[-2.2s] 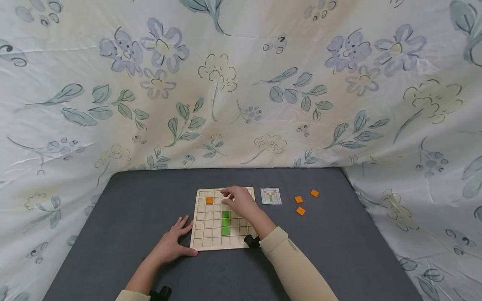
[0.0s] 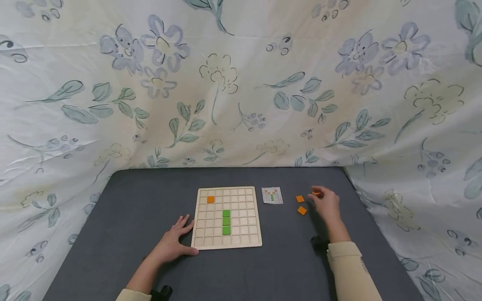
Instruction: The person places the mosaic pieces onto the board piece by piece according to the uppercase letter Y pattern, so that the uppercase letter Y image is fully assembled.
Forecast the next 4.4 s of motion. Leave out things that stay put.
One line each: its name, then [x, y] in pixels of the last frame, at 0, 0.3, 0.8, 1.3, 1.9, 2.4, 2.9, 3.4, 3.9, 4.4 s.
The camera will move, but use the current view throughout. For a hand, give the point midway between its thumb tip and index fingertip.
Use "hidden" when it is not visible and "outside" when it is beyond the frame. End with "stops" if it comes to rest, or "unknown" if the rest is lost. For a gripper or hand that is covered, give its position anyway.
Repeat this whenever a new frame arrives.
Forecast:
orange square tile: [316, 193] [316, 193] [315, 194] [312, 193] [301, 191] [288, 191] [270, 193] [256, 195] [242, 198] [230, 203]
right hand: [313, 191] [319, 192] [319, 194] [316, 192] [304, 191] [290, 191] [272, 193] [256, 196] [243, 199] [230, 204]

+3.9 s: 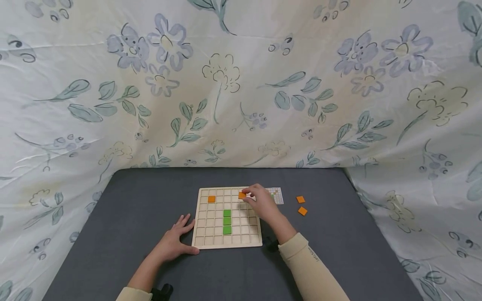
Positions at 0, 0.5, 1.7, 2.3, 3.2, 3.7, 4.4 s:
orange square tile: [242, 196] [230, 201] [219, 205] [221, 212] stops
right hand: [243, 197] [231, 202] [220, 206] [226, 198] [252, 199] [270, 201] [297, 204]

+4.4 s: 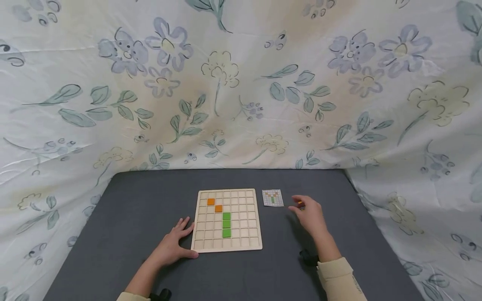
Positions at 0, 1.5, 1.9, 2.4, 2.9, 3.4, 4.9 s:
orange square tile: hidden [289, 204] [276, 203] [259, 202] [245, 203] [236, 208] [235, 209]
right hand: [293, 203] [292, 207] [278, 205] [261, 204] [246, 205] [238, 209] [258, 196]

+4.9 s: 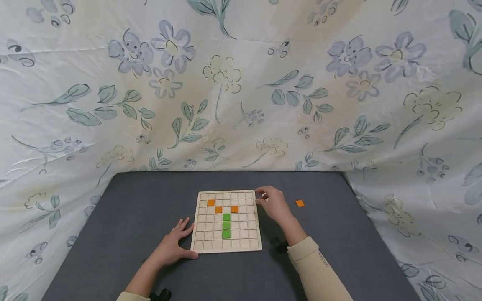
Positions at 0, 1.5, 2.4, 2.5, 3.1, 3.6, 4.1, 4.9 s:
orange square tile: [300, 203] hidden [299, 204] [297, 204] [290, 198] [278, 196] [265, 195] [245, 204]
right hand: [257, 196] [299, 196] [301, 205] [300, 205] [293, 200] [280, 197] [267, 197] [245, 205]

